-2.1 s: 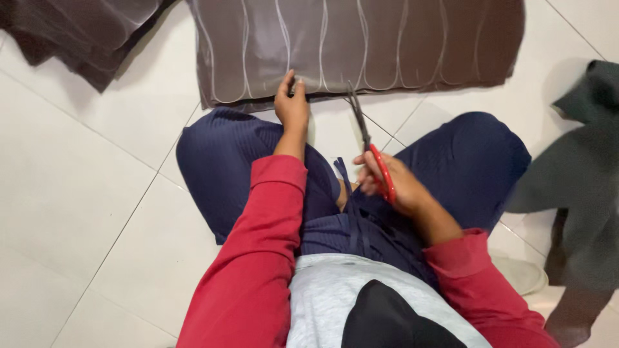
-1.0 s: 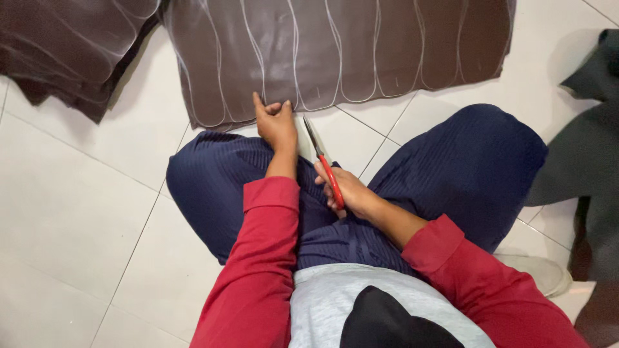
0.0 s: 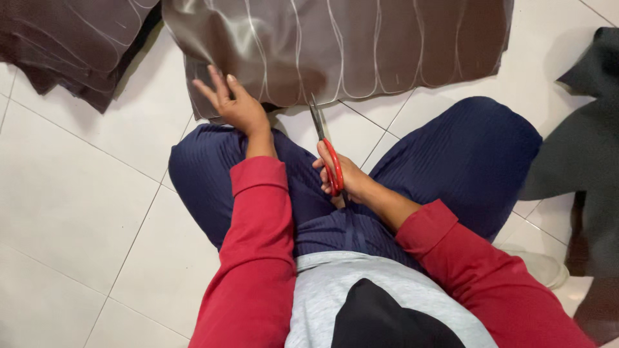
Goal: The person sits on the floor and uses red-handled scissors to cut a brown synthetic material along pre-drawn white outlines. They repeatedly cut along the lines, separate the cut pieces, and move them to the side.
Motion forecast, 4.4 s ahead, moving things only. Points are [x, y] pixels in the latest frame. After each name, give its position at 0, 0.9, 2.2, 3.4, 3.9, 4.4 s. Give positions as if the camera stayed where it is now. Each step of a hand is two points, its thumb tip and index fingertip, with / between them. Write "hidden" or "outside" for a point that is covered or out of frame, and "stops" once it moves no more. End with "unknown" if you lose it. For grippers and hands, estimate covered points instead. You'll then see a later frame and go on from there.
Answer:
red-handled scissors: [326, 145] [338, 145] [339, 155] [339, 133] [338, 115] [337, 116]
brown sheet with white outlines: [339, 50] [339, 58] [326, 58] [313, 70] stops
left hand: [231, 78]/[207, 67] [278, 93]/[241, 80] [326, 94]/[319, 80] [326, 102]/[319, 87] stops
right hand: [323, 143]/[317, 167] [337, 140]/[324, 167] [341, 150]/[328, 175] [335, 130]/[327, 156] [341, 110]/[327, 141] [337, 111]/[328, 141]

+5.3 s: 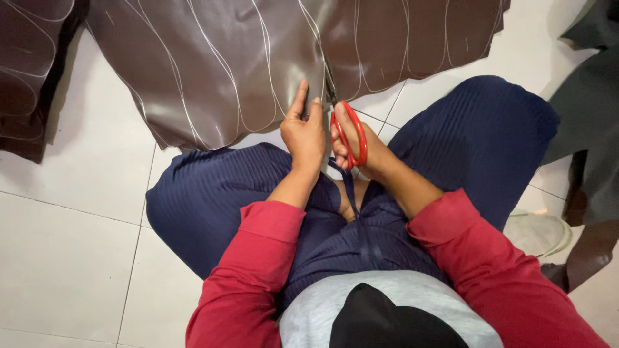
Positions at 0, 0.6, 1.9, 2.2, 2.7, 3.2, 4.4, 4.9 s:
red-handled scissors: [340, 108] [339, 91] [337, 64] [329, 53] [322, 44] [320, 42] [313, 31] [307, 2]
brown sheet with white outlines: [300, 60] [299, 58] [291, 48] [289, 43] [286, 40] [282, 37] [282, 34] [276, 28]
left hand: [316, 100]/[301, 80] [315, 101]/[300, 80] [305, 95]/[288, 71] [301, 95]/[272, 71] [301, 95]/[272, 73] [298, 96]/[270, 72] [299, 96]/[272, 72] [297, 94]/[268, 69]
right hand: [341, 105]/[334, 137] [344, 85]/[335, 121] [336, 59]/[342, 96] [328, 48]/[335, 87] [320, 39]/[328, 78] [317, 37]/[326, 76] [306, 27]/[317, 70] outside/[308, 38]

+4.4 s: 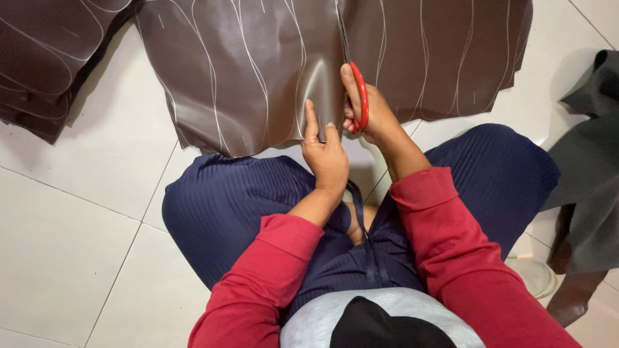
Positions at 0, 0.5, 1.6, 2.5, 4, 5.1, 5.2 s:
red-handled scissors: [352, 70] [352, 45] [361, 23] outside [560, 31] [535, 24] [521, 33]
brown sheet with white outlines: [324, 68] [319, 62] [317, 53] [314, 43] [418, 40] [96, 15] [58, 12]
left hand: [329, 125]/[307, 99] [329, 123]/[305, 96] [331, 125]/[310, 99] [330, 124]/[310, 95] [352, 67]/[318, 52] unknown
right hand: [348, 66]/[348, 104] [348, 33]/[345, 75] [355, 6]/[350, 49] outside/[356, 38] [512, 58]/[533, 52] [508, 29]/[512, 36] [496, 36]/[506, 41]

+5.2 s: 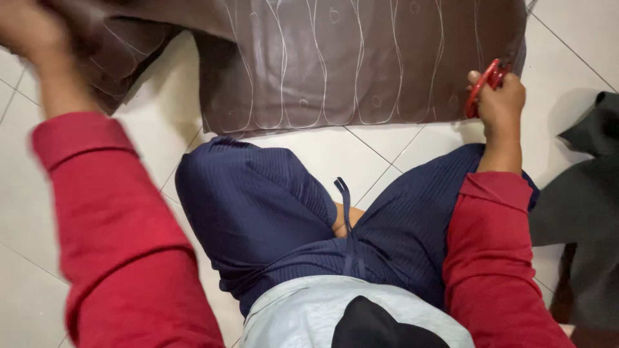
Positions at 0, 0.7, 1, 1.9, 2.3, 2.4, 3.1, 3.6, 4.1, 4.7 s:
red-handled scissors: [495, 72] [367, 120] [353, 161] [346, 168] [355, 164] [357, 164] [355, 152] [353, 159] [354, 157] [355, 152]
brown sheet with white outlines: [131, 29] [127, 43] stops
brown sheet with white outlines and circles: [363, 60] [355, 76] [354, 77] [344, 88] [342, 88] [341, 87] [329, 87] [326, 90] stops
left hand: outside [283, 105]/[260, 125] [280, 106]/[269, 112] [326, 114]/[331, 119] [335, 115]/[339, 123] [337, 112]/[340, 121] [341, 110]/[340, 132] [343, 117]/[342, 141] [340, 115]/[342, 137] [342, 114]/[343, 136]
right hand: [472, 73]/[483, 78] [359, 138]/[378, 136] [344, 165]/[352, 182] [346, 163]/[332, 188] [351, 160]/[339, 180] [352, 163]/[340, 186] [351, 152]/[341, 173] [352, 159]/[342, 182] [349, 158]/[345, 182] [350, 151]/[345, 174]

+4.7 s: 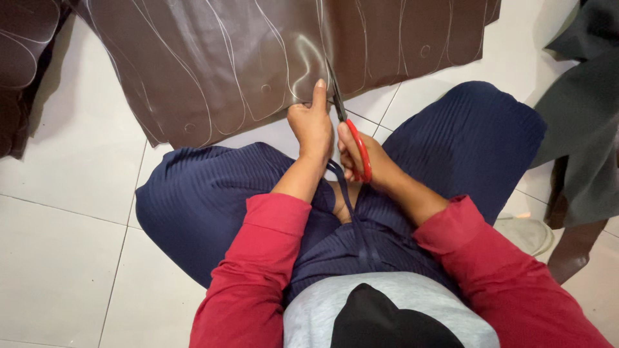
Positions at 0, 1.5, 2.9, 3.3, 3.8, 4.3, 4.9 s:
red-handled scissors: [347, 124] [339, 88] [328, 66] [329, 61] [331, 35] [338, 33] [343, 11]
brown sheet with white outlines and circles: [290, 58] [287, 49] [294, 41] [292, 39] [295, 23] [293, 25] [301, 28]
left hand: [320, 81]/[327, 107] [315, 81]/[325, 112] [298, 80]/[318, 102] [292, 79]/[307, 100] [286, 77]/[298, 96] [292, 78]/[309, 88] [316, 85]/[333, 98]
right hand: [343, 125]/[341, 151] [340, 84]/[332, 120] [328, 57]/[320, 102] [325, 56]/[320, 96] [330, 27]/[325, 70] [335, 27]/[338, 69] [343, 4]/[344, 50]

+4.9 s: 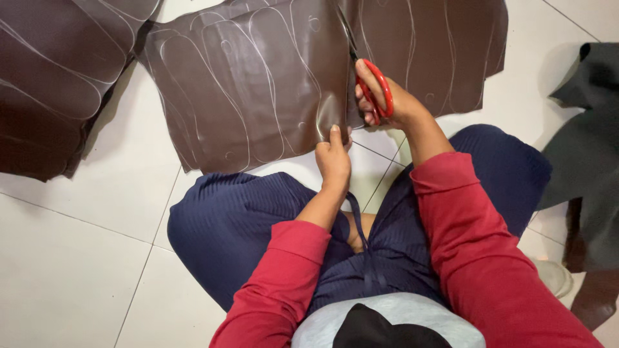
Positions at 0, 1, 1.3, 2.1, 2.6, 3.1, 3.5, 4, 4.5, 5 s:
red-handled scissors: [362, 66] [364, 56] [364, 56] [351, 25] [340, 10] [344, 50] [519, 27] [404, 159] [543, 34] [524, 29]
brown sheet with white outlines and circles: [324, 77] [322, 73] [321, 73] [320, 65] [314, 65] [317, 67] [398, 66] [285, 103] [423, 91] [402, 79]
brown half-sheet with grey backing: hidden hidden hidden hidden hidden [420, 26] outside [418, 22] [424, 7] outside
left hand: [335, 125]/[350, 136] [334, 125]/[345, 155] [334, 125]/[349, 140] [334, 125]/[346, 153] [330, 126]/[341, 151] [324, 122]/[346, 132] [314, 114]/[318, 137] [332, 121]/[318, 107] [365, 119]/[365, 98] [318, 80]/[305, 66]
right hand: [362, 61]/[362, 97] [358, 54]/[367, 88] [358, 54]/[368, 89] [344, 20]/[355, 62] [327, 10]/[343, 48] [332, 78]/[353, 68] [477, 59]/[502, 47] [386, 170]/[398, 150] [505, 58]/[521, 51] [491, 49]/[503, 46]

